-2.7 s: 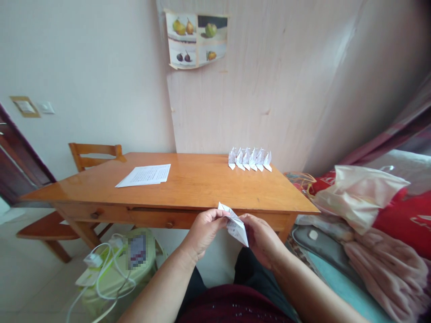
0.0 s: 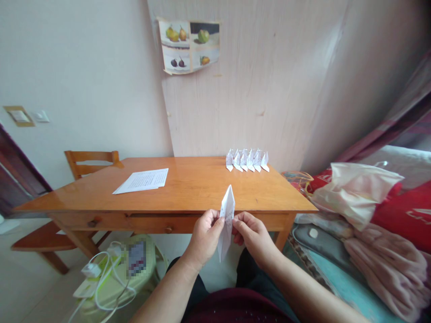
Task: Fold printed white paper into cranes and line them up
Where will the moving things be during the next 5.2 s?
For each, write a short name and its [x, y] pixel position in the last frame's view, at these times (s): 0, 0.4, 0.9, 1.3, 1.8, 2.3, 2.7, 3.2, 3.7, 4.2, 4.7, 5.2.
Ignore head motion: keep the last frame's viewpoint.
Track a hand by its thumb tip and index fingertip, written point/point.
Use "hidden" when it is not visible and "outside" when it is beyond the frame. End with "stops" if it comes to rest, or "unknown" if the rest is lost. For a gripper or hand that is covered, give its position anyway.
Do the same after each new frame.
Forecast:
partly folded white paper crane: [227, 222] [227, 221] [228, 222] [228, 223] [228, 222] [222, 221] [214, 221] [222, 218] [221, 222] [224, 221] [223, 220] [224, 217]
left hand: [227, 217]/[226, 221] [226, 219]/[227, 221] [227, 222]/[229, 224] [235, 232]/[232, 222] [226, 225]/[230, 217] [223, 220]/[224, 219] [214, 212]/[224, 218] [222, 219]/[223, 217] [220, 220]/[222, 217] [224, 223]/[223, 218] [223, 221]/[223, 217] [227, 222]/[224, 217]
right hand: [233, 218]/[235, 228] [232, 220]/[234, 228] [230, 222]/[233, 229] [233, 220]/[235, 228] [234, 219]/[234, 228] [230, 224]/[228, 227] [226, 229]/[224, 233] [221, 229]/[224, 229] [229, 219]/[230, 220] [228, 223]/[233, 223] [229, 226]/[230, 227] [228, 220]/[228, 222]

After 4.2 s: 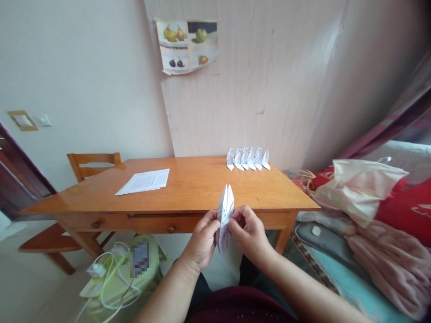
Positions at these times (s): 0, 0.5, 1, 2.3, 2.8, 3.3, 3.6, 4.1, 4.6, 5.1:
partly folded white paper crane: [225, 220] [224, 219] [225, 216] [231, 217] [227, 216] [226, 216] [223, 216] [226, 216] [228, 217] [232, 213]
left hand: [226, 223]/[225, 217] [225, 220]/[224, 217] [228, 221]/[225, 216] [235, 231]/[234, 219] [226, 221]/[223, 214] [228, 222]/[226, 219] [223, 222]/[223, 218] [223, 222]/[223, 219] [224, 222]/[224, 222] [228, 227]/[224, 226]
right hand: [229, 222]/[234, 222] [230, 225]/[231, 226] [229, 219]/[230, 221] [234, 222]/[231, 223] [231, 222]/[228, 218] [229, 223]/[228, 222] stops

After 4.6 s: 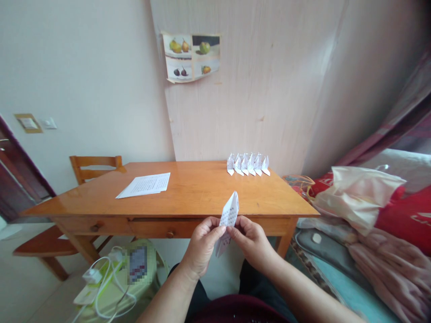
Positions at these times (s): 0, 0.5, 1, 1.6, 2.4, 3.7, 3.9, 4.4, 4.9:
partly folded white paper crane: [228, 222] [232, 218] [238, 226] [239, 222] [228, 229] [227, 211] [229, 205] stops
left hand: [225, 226]/[224, 227] [229, 232]/[224, 231] [233, 239]/[230, 233] [230, 236]/[231, 238] [230, 228]/[229, 230] [231, 210]/[224, 211] [232, 203]/[227, 202] [236, 203]/[234, 198] [229, 201]/[228, 197]
right hand: [228, 228]/[227, 230] [231, 230]/[228, 228] [238, 234]/[234, 230] [236, 234]/[232, 233] [230, 230]/[234, 236] [229, 211]/[232, 217] [231, 205]/[233, 207] [240, 201]/[232, 196] [233, 211]/[229, 201]

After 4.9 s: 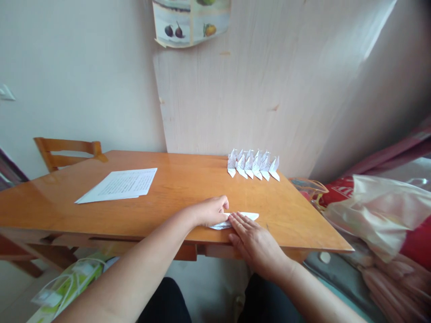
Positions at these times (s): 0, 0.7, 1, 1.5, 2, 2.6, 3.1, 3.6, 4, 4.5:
left hand: [228, 217]/[227, 211] [229, 237]/[234, 224] [230, 244]/[233, 230] [226, 255]/[233, 244] [216, 240]/[221, 232] [215, 241]/[219, 230] [215, 243]/[217, 233] [234, 258]/[227, 230] [239, 265]/[221, 227] [221, 265]/[204, 228]
right hand: [233, 235]/[228, 218] [236, 249]/[228, 222] [241, 241]/[227, 223] [236, 237]/[227, 224] [237, 241]/[224, 224] [236, 242]/[222, 227] stops

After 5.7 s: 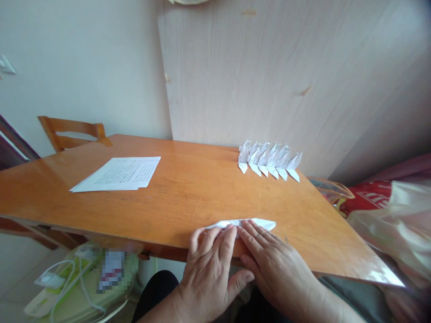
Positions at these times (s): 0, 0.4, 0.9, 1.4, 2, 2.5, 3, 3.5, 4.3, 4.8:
partly folded white paper crane: [238, 225] [241, 227] [240, 226] [237, 224] [240, 218] [238, 218] [237, 217] [237, 217] [236, 217] [230, 215]
left hand: [253, 277]/[237, 230] [255, 278]/[242, 235] [240, 248]/[235, 223] [246, 237]/[240, 215] [226, 222]/[244, 221] [229, 222]/[238, 219] [231, 221]/[236, 225] [232, 221]/[234, 228] [230, 226]/[231, 233] [252, 242]/[247, 220]
right hand: [248, 255]/[238, 230] [258, 244]/[249, 224] [253, 265]/[248, 247] [214, 302]/[216, 254] [272, 225]/[260, 220] [256, 221]/[250, 217] [254, 223]/[255, 231] [254, 225]/[259, 234] [254, 229]/[258, 236] [256, 239]/[255, 239]

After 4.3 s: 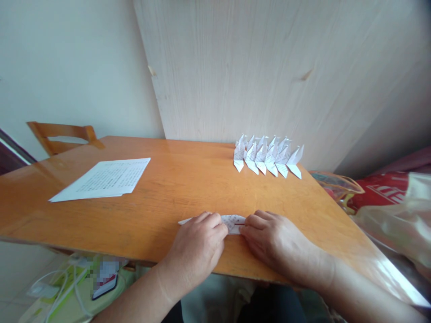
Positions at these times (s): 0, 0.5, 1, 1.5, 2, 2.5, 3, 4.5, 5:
partly folded white paper crane: [228, 224] [221, 222] [220, 222] stops
left hand: [220, 235]/[221, 244] [245, 255]/[240, 228] [246, 257]/[239, 225] [249, 259]/[241, 229] [249, 259]/[242, 228] [249, 259]/[242, 228] [248, 259]/[243, 228] [246, 258]/[239, 225] [232, 251]/[228, 205]
right hand: [248, 239]/[253, 246] [249, 250]/[249, 249] [248, 252]/[246, 249] [250, 254]/[243, 245] [270, 237]/[261, 230] [251, 246]/[246, 237] [260, 243]/[253, 235] [258, 242]/[249, 222] [240, 251]/[227, 219]

